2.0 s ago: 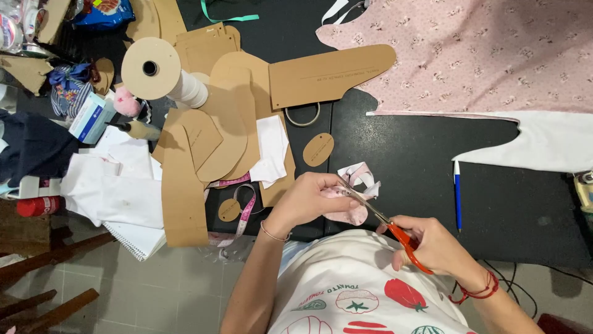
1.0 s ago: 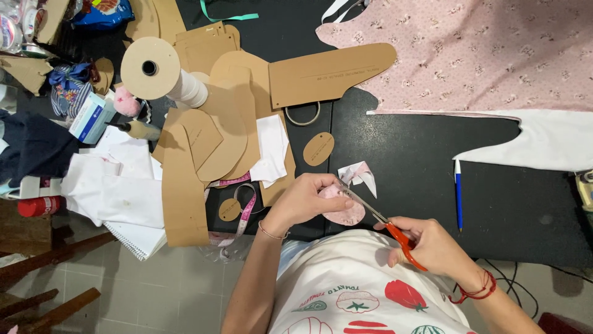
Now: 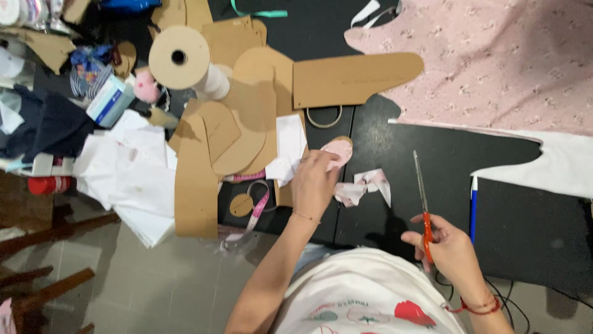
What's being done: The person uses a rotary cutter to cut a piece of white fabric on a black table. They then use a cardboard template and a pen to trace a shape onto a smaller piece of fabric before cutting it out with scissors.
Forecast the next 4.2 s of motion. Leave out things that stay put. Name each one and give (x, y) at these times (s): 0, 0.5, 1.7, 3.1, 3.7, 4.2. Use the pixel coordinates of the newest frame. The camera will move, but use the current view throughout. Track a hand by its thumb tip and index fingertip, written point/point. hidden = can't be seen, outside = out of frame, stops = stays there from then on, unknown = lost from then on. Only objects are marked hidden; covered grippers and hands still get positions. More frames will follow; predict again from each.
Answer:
orange-handled scissors: (426, 215) (403, 204) (324, 197) stops
small pink fabric oval: (337, 153) (326, 147) stops
pink and white fabric scrap: (365, 187) (336, 239) hidden hidden hidden hidden
green electric rotary cutter: outside outside outside outside outside (581, 196)
left hand: (335, 170)/(337, 160) (325, 246)/(325, 239) (287, 287)/(293, 283) (462, 169)/(458, 171) (529, 131)/(528, 134) (551, 126)/(541, 131)
right hand: (404, 235)/(409, 227) (408, 227)/(407, 209) (317, 225)/(319, 206) (581, 218)/outside outside (581, 187)/(585, 178)

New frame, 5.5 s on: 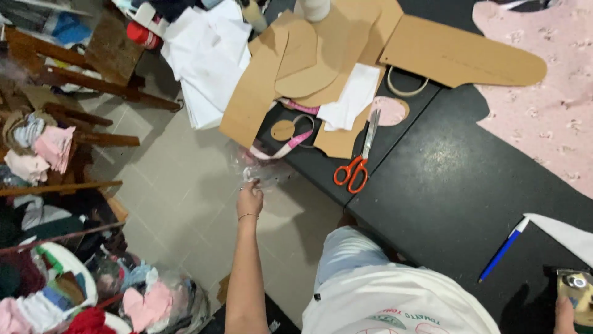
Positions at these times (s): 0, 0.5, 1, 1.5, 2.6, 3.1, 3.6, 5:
green electric rotary cutter: (576, 299) (572, 297) hidden hidden (592, 307) (592, 307) (592, 307) outside
long cardboard template with rounded tip: (459, 56) (459, 56) (467, 47) (513, 205) hidden outside outside hidden
blue pen with white cap: (504, 250) (504, 250) (504, 250) (504, 250) (504, 250) (504, 250) (504, 250) (471, 184)
left hand: (259, 192)/(259, 181) (393, 135)/(392, 112) (438, 67)/(423, 50) (449, 177)/(447, 175) unknown
right hand: (527, 299)/(560, 293) (544, 283)/(570, 272) unknown

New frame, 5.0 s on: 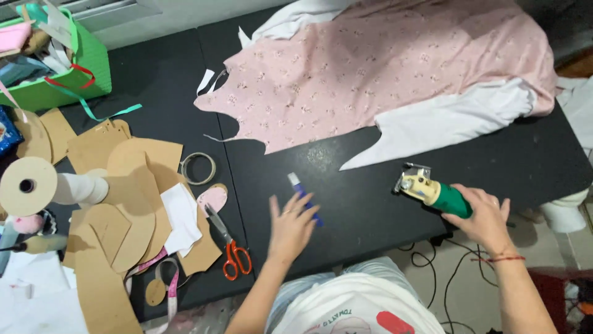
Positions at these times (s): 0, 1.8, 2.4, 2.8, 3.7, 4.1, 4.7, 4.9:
green electric rotary cutter: (440, 196) (472, 184) stops
blue pen with white cap: (305, 199) hidden hidden (271, 185) stops
large pink floral fabric with white reverse: (389, 79) (380, 52) (389, 69) (393, 103) (387, 104) (356, 64) (351, 71) (346, 63)
left hand: (313, 221)/(318, 208) (246, 87)/(257, 88) (252, 129)/(254, 125) (281, 171)/(280, 173) (264, 193)/(272, 194) (251, 99)/(249, 99) (244, 87)/(243, 90) (247, 87)/(234, 90)

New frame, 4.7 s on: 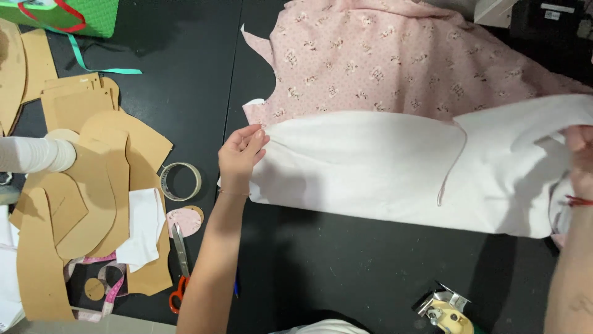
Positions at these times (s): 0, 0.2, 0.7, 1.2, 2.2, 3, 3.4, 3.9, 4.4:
large pink floral fabric with white reverse: (408, 121) (406, 120) (405, 129) (447, 150) (429, 180) (418, 165) (419, 169) (431, 176) (417, 175)
left hand: (259, 132)/(260, 127) (262, 136)/(248, 123) (251, 185)/(241, 187) (274, 197)/(245, 162) (328, 227)/(344, 212) (331, 170)/(326, 148) (411, 242)/(427, 222) (382, 215)/(388, 190) (342, 225)/(350, 199)
right hand: (559, 128)/(552, 147) (567, 131)/(561, 125) (512, 232)/(503, 244) (533, 246)/(538, 244) (496, 244)/(514, 240) (471, 150)/(470, 151) (449, 210)/(459, 224) (395, 219)/(408, 188) (364, 237)/(374, 203)

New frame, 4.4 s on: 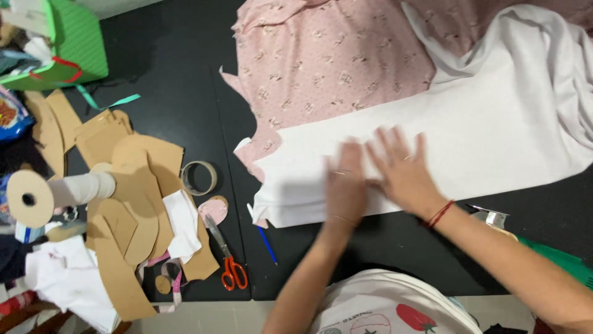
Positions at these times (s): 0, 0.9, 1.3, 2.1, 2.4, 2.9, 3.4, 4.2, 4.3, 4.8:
large pink floral fabric with white reverse: (408, 102) (413, 120) (412, 121) (405, 82) (396, 81) (397, 98) (402, 90) (404, 79) (404, 77) (395, 72)
left hand: (350, 175)/(349, 147) (297, 233)/(288, 232) (297, 236)/(289, 235) (272, 158)/(268, 148) (266, 143)/(265, 140) (281, 215)/(277, 209) (262, 156)/(261, 158) (266, 144)/(263, 144) (278, 146)/(279, 140) (396, 150)/(376, 114)
right hand: (373, 180)/(373, 143) (509, 200)/(503, 191) (513, 197)/(512, 187) (518, 95)/(522, 90) (510, 94)/(513, 90) (540, 165)/(539, 164) (523, 102)/(530, 101) (512, 90)/(509, 89) (509, 91)/(506, 88) (417, 114)/(423, 116)

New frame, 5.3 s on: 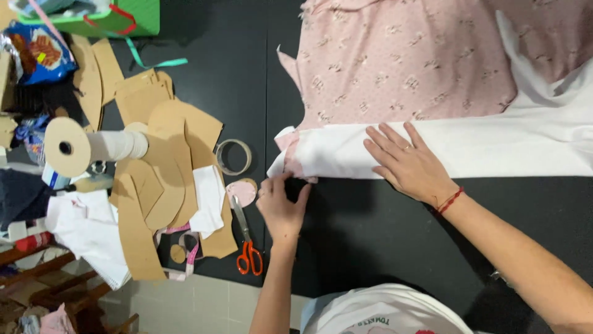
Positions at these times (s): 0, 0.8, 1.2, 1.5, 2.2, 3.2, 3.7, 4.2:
long curved cardboard template: (137, 227) (137, 227) (137, 227) (137, 227) (137, 227) (137, 227) (137, 227) (242, 175)
blue pen with white cap: (307, 226) (307, 226) (307, 226) (307, 226) (307, 226) (248, 271) (244, 280) (334, 305)
large pink floral fabric with white reverse: (435, 97) (434, 98) (435, 100) (436, 100) (467, 94) (382, 73) stops
left hand: (308, 186)/(290, 177) (285, 166)/(292, 159) (312, 164)/(292, 163) (310, 163)/(298, 163) (396, 156)/(391, 125) (307, 272)/(312, 268) (173, 256)/(151, 260) (247, 247)/(255, 243)
right hand: (372, 170)/(362, 142) (334, 169)/(334, 140) (331, 166)/(329, 143) (316, 170)/(321, 140) (428, 160)/(438, 128) (285, 234)/(302, 232) (289, 246)/(298, 245) (370, 228)/(350, 234)

